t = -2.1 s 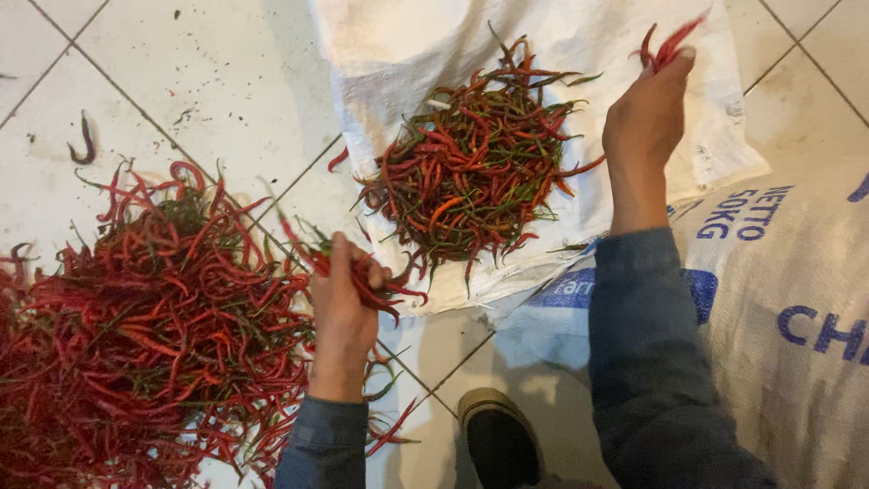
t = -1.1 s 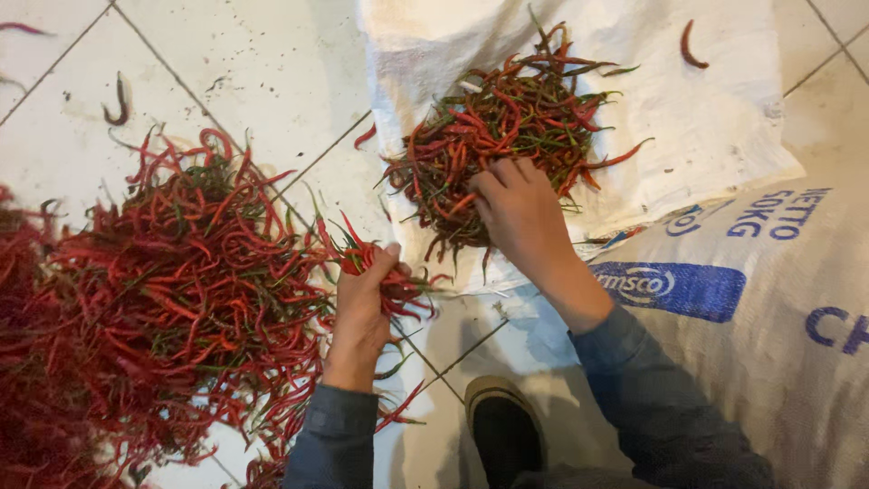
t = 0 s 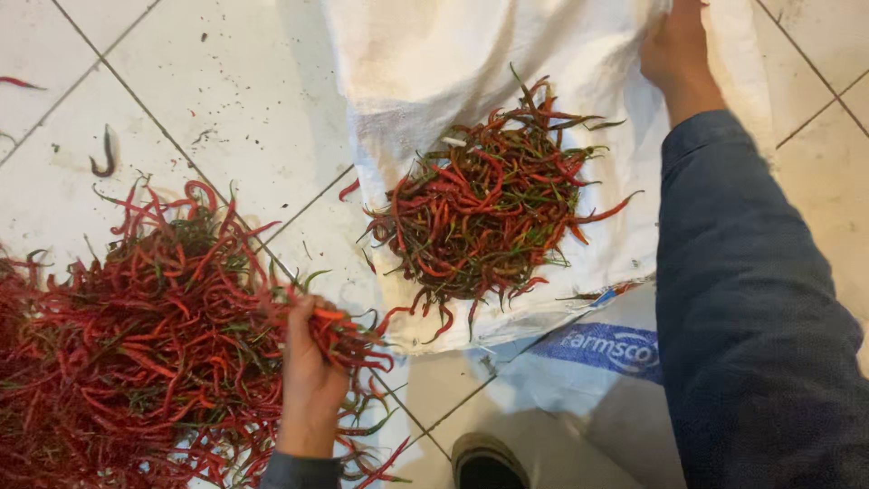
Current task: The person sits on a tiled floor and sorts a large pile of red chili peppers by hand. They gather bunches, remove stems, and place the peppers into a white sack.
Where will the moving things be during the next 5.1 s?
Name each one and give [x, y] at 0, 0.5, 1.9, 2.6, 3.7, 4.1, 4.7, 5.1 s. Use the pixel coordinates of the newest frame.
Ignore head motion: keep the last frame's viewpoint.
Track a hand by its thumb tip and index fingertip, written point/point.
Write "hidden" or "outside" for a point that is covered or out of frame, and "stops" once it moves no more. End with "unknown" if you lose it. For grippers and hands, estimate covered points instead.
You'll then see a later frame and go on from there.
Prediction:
bunch of red chili peppers: [339, 336] [359, 325] [340, 362] [282, 368] [288, 391] [293, 392] [270, 403] [238, 353]
white woven sack with chilies on it: [543, 170] [543, 170] [543, 170] [544, 182] [548, 137] stops
small dark chili pepper: hidden hidden hidden hidden [387, 179] [451, 201] hidden hidden
left hand: [306, 298]/[320, 305] [326, 290]/[336, 301] [308, 327]/[321, 334] [233, 346]/[249, 348] [246, 366]/[259, 364] [255, 362]/[270, 362] [233, 374]/[246, 373] [224, 331]/[251, 325]

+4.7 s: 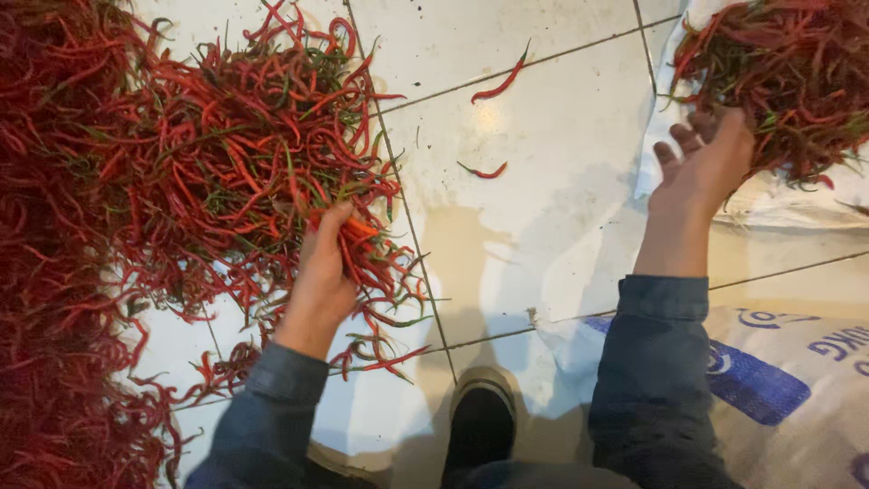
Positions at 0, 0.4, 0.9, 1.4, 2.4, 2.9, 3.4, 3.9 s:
bunch of red chili peppers: [361, 247] [365, 185] [384, 301] hidden hidden hidden hidden hidden
left hand: [343, 205]/[351, 211] [371, 156]/[386, 166] [391, 278]/[391, 298] outside [201, 302]/[220, 258] [229, 301]/[222, 286] [219, 352]/[230, 323] [94, 301]/[121, 298]
right hand: [726, 114]/[709, 106] [508, 221]/[500, 220] [512, 345]/[526, 335] [364, 283]/[382, 268] [255, 315]/[275, 255] [333, 311]/[336, 300] [236, 353]/[241, 337] [283, 317]/[295, 307]

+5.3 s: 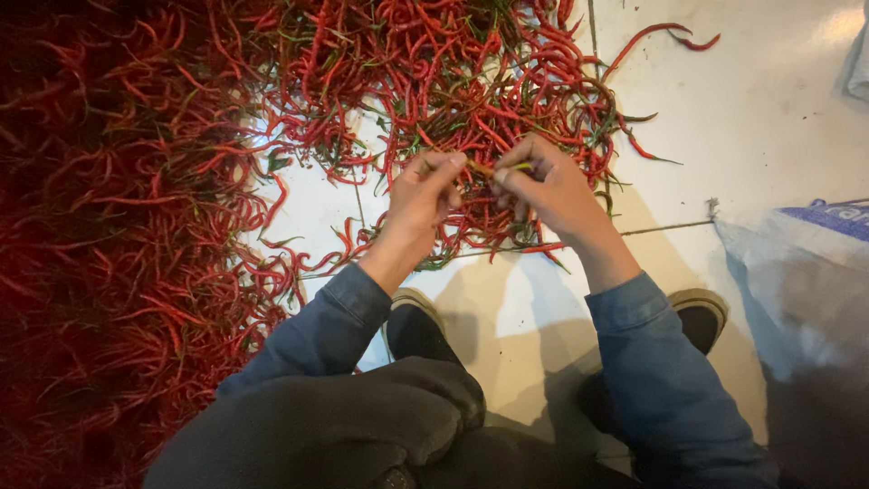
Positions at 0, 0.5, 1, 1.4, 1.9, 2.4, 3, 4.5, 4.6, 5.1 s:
bunch of red chilies with aligned green stems: [445, 177] [432, 175] [464, 187] [449, 185] [411, 173] [427, 97] [519, 77] [516, 78] [498, 48] [508, 101]
left hand: [454, 159]/[453, 166] [421, 149]/[421, 154] [475, 170]/[478, 169] [453, 148]/[473, 144] [394, 128]/[406, 152] [465, 105]/[439, 117] [551, 56]/[559, 51] [552, 48]/[561, 33] [530, 16]/[534, 25] [522, 100]/[504, 90]
right hand: [508, 170]/[510, 165] [510, 204]/[506, 186] [497, 149]/[489, 151] [465, 165]/[456, 162] [532, 128]/[541, 118] [533, 139]/[543, 127] [565, 70]/[546, 72] [560, 75]/[539, 74] [551, 92]/[537, 103] [501, 143]/[513, 127]

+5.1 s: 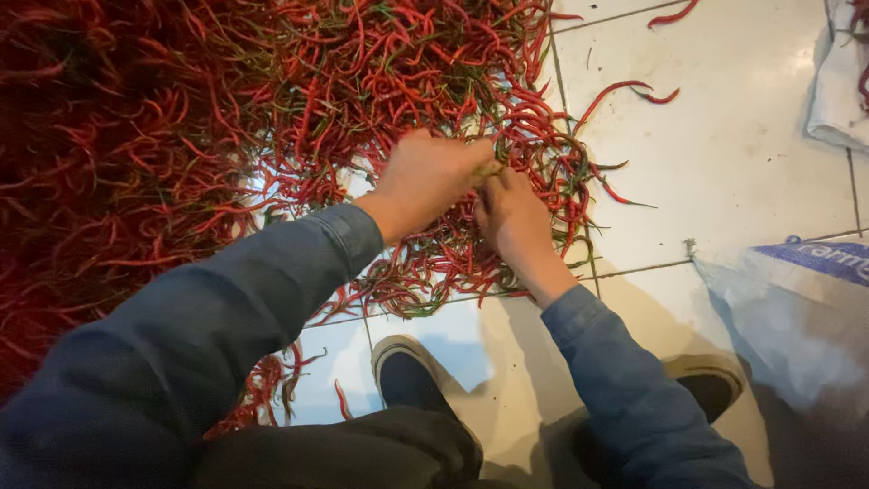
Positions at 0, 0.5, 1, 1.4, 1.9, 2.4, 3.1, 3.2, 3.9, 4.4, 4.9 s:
bunch of red chilies with aligned green stems: [475, 170] [466, 146] [432, 100] [415, 164] [416, 96] [439, 129] [484, 161] [491, 167] [461, 128] [402, 114] [438, 148]
green chili pepper: hidden hidden hidden hidden hidden [573, 140] [548, 129] [539, 141] hidden hidden hidden
left hand: [488, 168]/[471, 161] [495, 145]/[492, 125] [452, 77]/[451, 92] [444, 140]/[438, 154] [420, 55]/[438, 91] [457, 104]/[454, 131] [519, 154]/[517, 170] [520, 160]/[516, 176] [488, 103]/[509, 99] [417, 78]/[407, 99] [463, 137]/[463, 151]
right hand: [477, 201]/[486, 186] [514, 125]/[506, 131] [486, 178]/[490, 172] [466, 173]/[473, 158] [523, 152]/[527, 145] [576, 151]/[589, 143] [555, 136]/[547, 122] [556, 132]/[547, 121] [506, 111]/[486, 127] [512, 162]/[520, 159] [528, 141]/[532, 132]

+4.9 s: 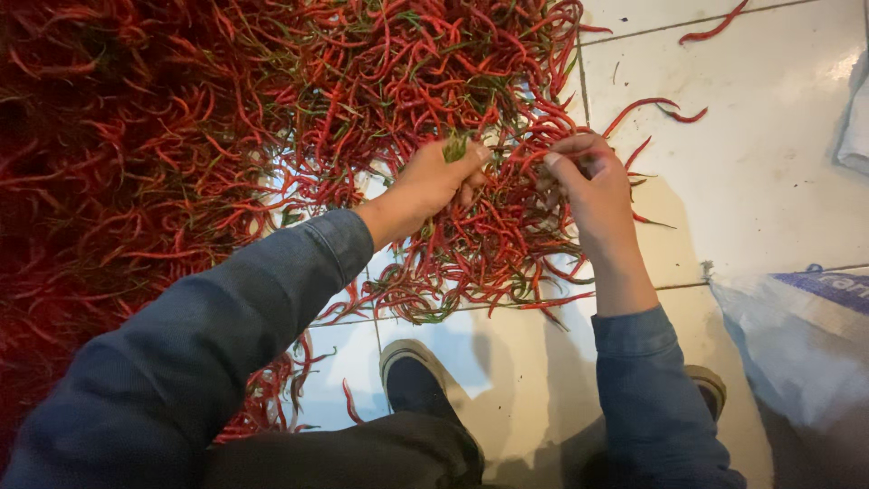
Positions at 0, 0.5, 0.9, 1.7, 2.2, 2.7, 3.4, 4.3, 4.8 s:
bunch of red chilies with aligned green stems: [459, 160] [451, 151] [473, 165] [427, 173] [452, 155] [400, 114] [440, 150] [442, 172] [453, 161]
left hand: [484, 151]/[484, 164] [478, 133]/[497, 134] [501, 145]/[513, 149] [452, 165]/[450, 172] [482, 135]/[498, 138] [408, 73]/[417, 102] [464, 137]/[462, 143] [478, 164]/[454, 169] [476, 141]/[481, 139]
right hand: [550, 159]/[554, 149] [544, 161]/[532, 155] [521, 159]/[507, 166] [491, 178]/[503, 169] [487, 172]/[483, 166] [477, 188]/[493, 198] [468, 166]/[474, 157] [531, 163]/[538, 157] [496, 182]/[496, 182]

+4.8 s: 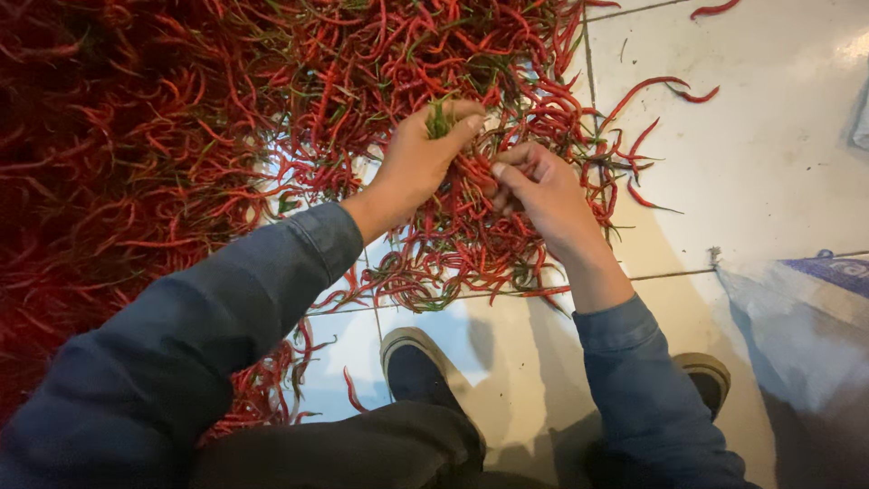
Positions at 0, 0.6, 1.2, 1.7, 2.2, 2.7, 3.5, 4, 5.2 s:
bunch of red chilies with aligned green stems: [454, 147] [450, 145] [442, 157] [467, 180] [456, 177] [434, 170] [465, 183] [431, 155] [454, 139]
left hand: [477, 124]/[483, 123] [462, 116]/[473, 132] [474, 145]/[448, 148] [500, 172]/[497, 173] [477, 155]/[484, 158] [452, 153]/[441, 161] [490, 168]/[498, 158] [442, 114]/[440, 142] [481, 93]/[499, 94]
right hand: [498, 168]/[498, 168] [507, 163]/[511, 170] [518, 206]/[532, 198] [522, 156]/[515, 163] [478, 188]/[471, 192] [533, 158]/[542, 155] [500, 168]/[495, 164] [480, 189]/[477, 177] [513, 124]/[506, 145]

